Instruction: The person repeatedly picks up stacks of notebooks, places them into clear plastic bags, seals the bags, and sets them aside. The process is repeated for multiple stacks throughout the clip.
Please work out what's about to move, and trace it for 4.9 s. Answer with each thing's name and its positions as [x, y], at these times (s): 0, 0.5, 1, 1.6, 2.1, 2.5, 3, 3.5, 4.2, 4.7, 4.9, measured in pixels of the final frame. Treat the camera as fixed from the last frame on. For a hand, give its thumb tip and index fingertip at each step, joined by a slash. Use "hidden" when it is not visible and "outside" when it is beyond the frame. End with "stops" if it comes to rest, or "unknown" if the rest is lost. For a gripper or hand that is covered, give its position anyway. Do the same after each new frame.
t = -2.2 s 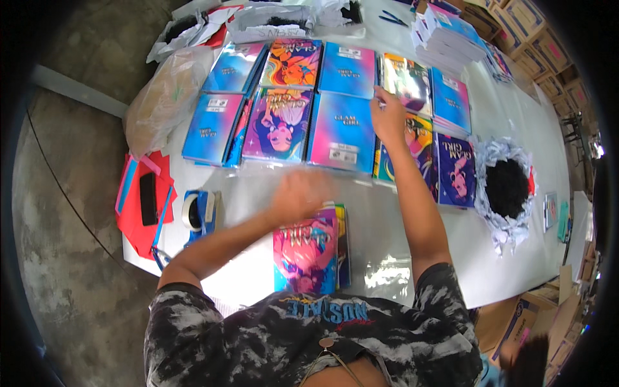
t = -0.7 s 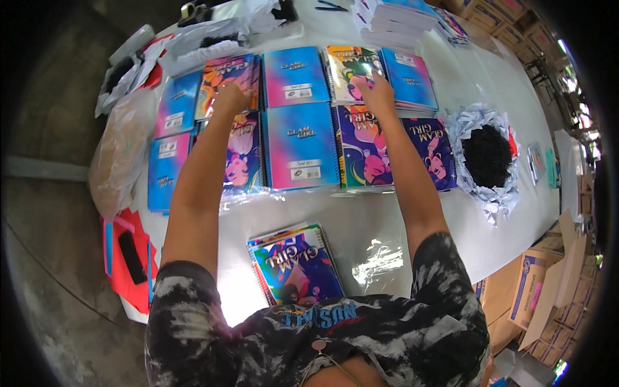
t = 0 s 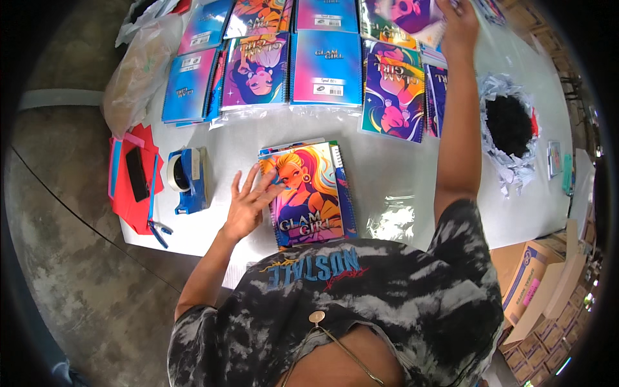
stack of spiral notebooks: [308, 196] [308, 196] [308, 196] [309, 184] [307, 232] [315, 221] [315, 184] [307, 176] [312, 180] [304, 192] [304, 192]
orange Glam Girl notebook: [305, 196] [284, 169] [284, 169] hidden hidden hidden hidden hidden hidden hidden hidden
cream notebook with purple-haired girl: [406, 15] [332, 194] [335, 195] [344, 175] hidden hidden hidden hidden hidden hidden hidden
blue and pink gradient notebook: [441, 33] [441, 33] [436, 31] [303, 179] [306, 244] [313, 234] [313, 192] [307, 175] [312, 179] [304, 192] [304, 192]
clear plastic wrap: [377, 208] [377, 208] [377, 208] [377, 208] [377, 208] [377, 208] [377, 208] [377, 208] [377, 208] [377, 208] [310, 172]
left hand: [258, 201]/[277, 182] [319, 201]/[312, 170] [307, 190]/[293, 155] [287, 186]/[271, 173] [276, 262]/[253, 187] [292, 256]/[271, 186] [300, 218]/[291, 197] [295, 193]/[288, 193] [296, 194]/[288, 191] [257, 180]/[241, 174] [256, 177]/[245, 168]
right hand: outside [413, 90]/[430, 83] [463, 47]/[469, 49] [329, 171]/[328, 170] [325, 262]/[354, 213] [328, 254]/[362, 196] [322, 218]/[339, 198] [320, 191]/[336, 207] [325, 195]/[335, 208] [369, 195]/[375, 198] [368, 199]/[379, 194]

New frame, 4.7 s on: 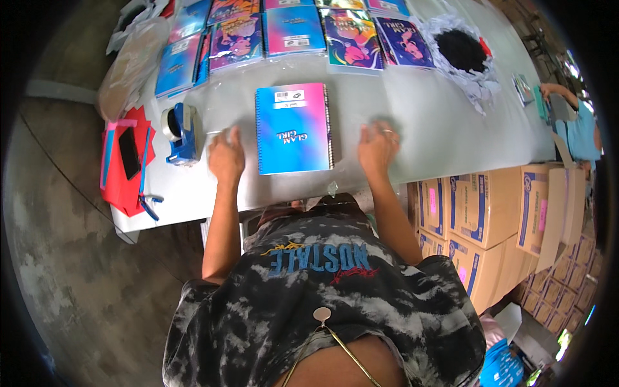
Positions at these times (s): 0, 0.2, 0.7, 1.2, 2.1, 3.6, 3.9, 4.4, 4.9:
stack of spiral notebooks: [293, 128] [293, 128] [293, 128] [293, 128] [303, 131] [304, 132] [300, 133] [301, 132] [292, 99]
clear plastic wrap: [300, 140] [298, 137] [300, 134] [296, 127] [303, 128] [306, 131] [303, 133] [301, 132] [294, 113]
strip of clear tape: hidden hidden hidden hidden hidden hidden [178, 172] [293, 108] hidden
left hand: [246, 131]/[230, 134] [245, 132]/[234, 126] [223, 121]/[224, 121] [274, 128]/[269, 134] [309, 55]/[307, 50] [174, 141]/[181, 151] [165, 176]/[172, 174] [275, 117]/[252, 117] [250, 107]/[239, 86]
right hand: [356, 127]/[363, 135] [356, 133]/[365, 126] [371, 113]/[371, 117] [328, 118]/[326, 123] [290, 136]/[298, 137] [306, 138]/[297, 114] [302, 139]/[294, 101] [298, 138]/[300, 82] [318, 94]/[341, 62]

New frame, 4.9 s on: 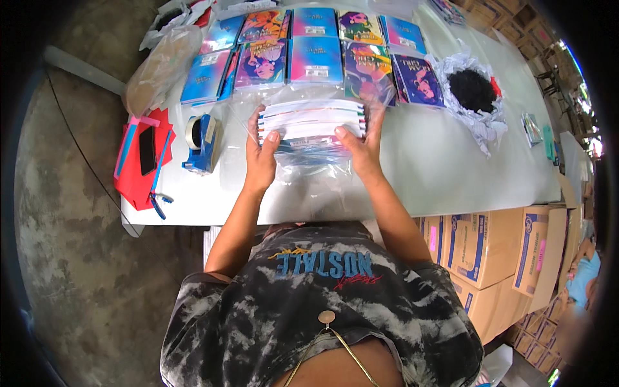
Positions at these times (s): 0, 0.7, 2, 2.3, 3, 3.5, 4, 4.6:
stack of spiral notebooks: [311, 128] [312, 121] [306, 124] [309, 123] [299, 113] [301, 119] [301, 119] [292, 118]
blue and pink gradient notebook: [311, 150] [301, 143] [299, 142] [300, 137] [294, 126] [302, 134] [302, 134] [277, 141]
clear plastic wrap: [311, 140] [306, 129] [306, 129] [310, 127] [290, 114] [294, 114] [298, 115] [290, 111]
strip of clear tape: hidden hidden [171, 172] [318, 135] hidden hidden hidden hidden
left hand: [273, 129]/[265, 108] [296, 96]/[282, 70] [169, 166]/[171, 170] [314, 136]/[315, 158] [268, 143]/[277, 123] [179, 47]/[190, 46] [267, 108]/[253, 103] [259, 124]/[254, 109]
right hand: [335, 126]/[359, 98] [315, 136]/[309, 117] [327, 131]/[324, 138] [326, 132]/[322, 125] [333, 130]/[346, 82] [355, 28]/[362, 36] [288, 82]/[303, 76] [279, 109]/[279, 86]

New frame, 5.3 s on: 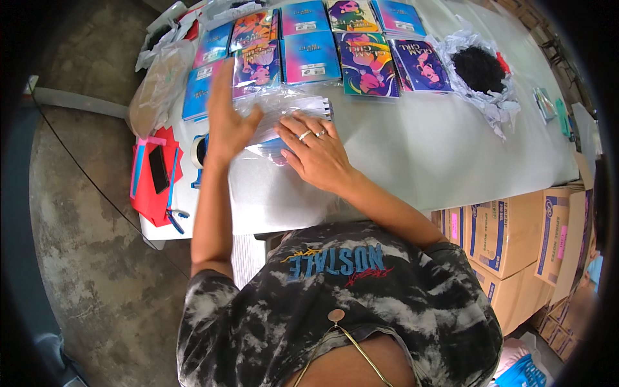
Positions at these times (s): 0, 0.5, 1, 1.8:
blue and pink gradient notebook: [274, 150] [288, 148] [286, 151] [282, 147]
clear plastic wrap: [283, 121] [287, 125] [283, 135] [286, 131]
left hand: [244, 103]/[242, 78] [288, 122]/[291, 107] [190, 168]/[185, 166] [288, 145]/[299, 159]
right hand: [285, 153]/[279, 128] [302, 137]/[294, 119] [304, 140]/[302, 143] [305, 140]/[303, 142]

